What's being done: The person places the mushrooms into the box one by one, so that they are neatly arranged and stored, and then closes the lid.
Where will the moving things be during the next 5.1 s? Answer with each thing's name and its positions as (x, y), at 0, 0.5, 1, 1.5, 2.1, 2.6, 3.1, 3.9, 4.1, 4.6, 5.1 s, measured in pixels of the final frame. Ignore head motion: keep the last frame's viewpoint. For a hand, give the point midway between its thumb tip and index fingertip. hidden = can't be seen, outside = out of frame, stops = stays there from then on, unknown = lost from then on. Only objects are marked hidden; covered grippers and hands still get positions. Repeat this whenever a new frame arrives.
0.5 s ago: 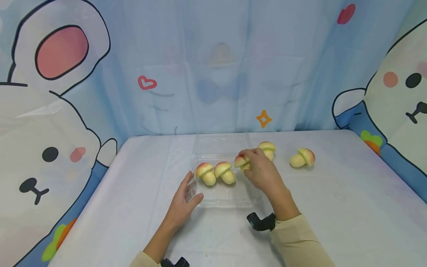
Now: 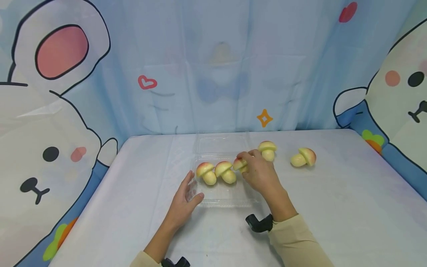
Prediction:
right hand: (253, 164) (252, 167) (253, 167) (251, 167) (255, 164) (256, 163) (257, 162) (271, 150) (276, 148) (290, 144) (308, 137)

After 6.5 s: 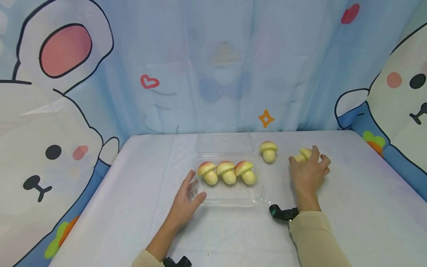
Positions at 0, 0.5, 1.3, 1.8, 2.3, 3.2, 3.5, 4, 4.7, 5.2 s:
yellow toy mushroom with red-tipped cap: (304, 156) (301, 157) (303, 157) (306, 154) (309, 148) (303, 141) (300, 139) (296, 138) (289, 138) (284, 140)
right hand: (313, 151) (311, 153) (314, 154) (317, 151) (320, 146) (314, 137) (311, 136) (308, 135) (302, 136) (295, 138)

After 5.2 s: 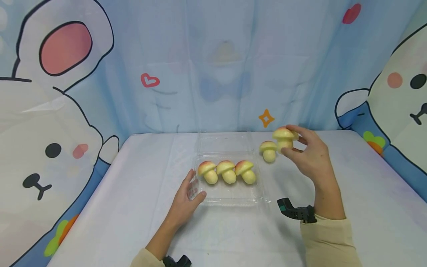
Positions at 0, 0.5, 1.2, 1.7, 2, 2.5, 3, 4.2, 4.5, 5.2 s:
yellow toy mushroom with red-tipped cap: (285, 139) (273, 142) (260, 145) (250, 149) (245, 153) (234, 162) (224, 176) (218, 186) stops
right hand: (295, 137) (284, 141) (269, 145) (260, 149) (254, 153) (245, 162) (234, 175) (229, 184) (229, 185) (231, 181)

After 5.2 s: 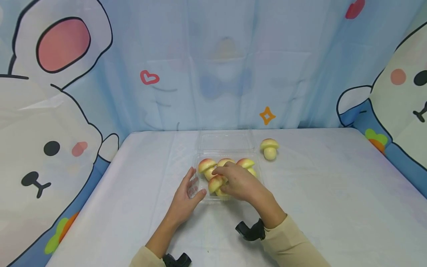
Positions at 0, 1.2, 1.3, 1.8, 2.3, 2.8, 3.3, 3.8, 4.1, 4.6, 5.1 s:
right hand: (231, 180) (233, 161) (235, 157) (251, 143) (269, 136) (282, 137) (284, 144) (284, 149) stops

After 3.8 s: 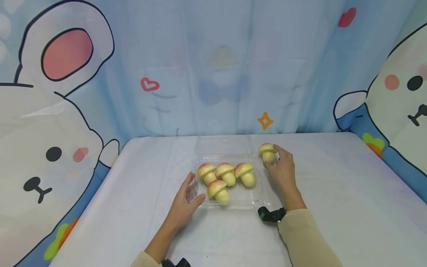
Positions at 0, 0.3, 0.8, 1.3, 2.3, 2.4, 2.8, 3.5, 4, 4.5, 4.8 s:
yellow toy mushroom with red-tipped cap: (268, 153) (268, 152) (268, 154) (267, 153) (275, 145) (275, 144) (273, 142) (277, 146) (274, 147) (270, 148) (265, 150)
right hand: (282, 153) (281, 152) (281, 153) (281, 153) (289, 144) (289, 143) (288, 141) (292, 145) (289, 144) (285, 145) (281, 148)

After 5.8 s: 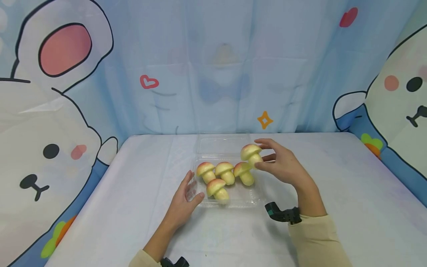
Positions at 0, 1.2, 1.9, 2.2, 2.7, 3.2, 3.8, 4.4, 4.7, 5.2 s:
yellow toy mushroom with red-tipped cap: (252, 155) (238, 181) (239, 185) (238, 187) stops
right hand: (266, 152) (248, 180) (250, 185) (250, 186) (250, 188) (251, 185) (250, 179) (259, 161) (266, 156) (272, 151)

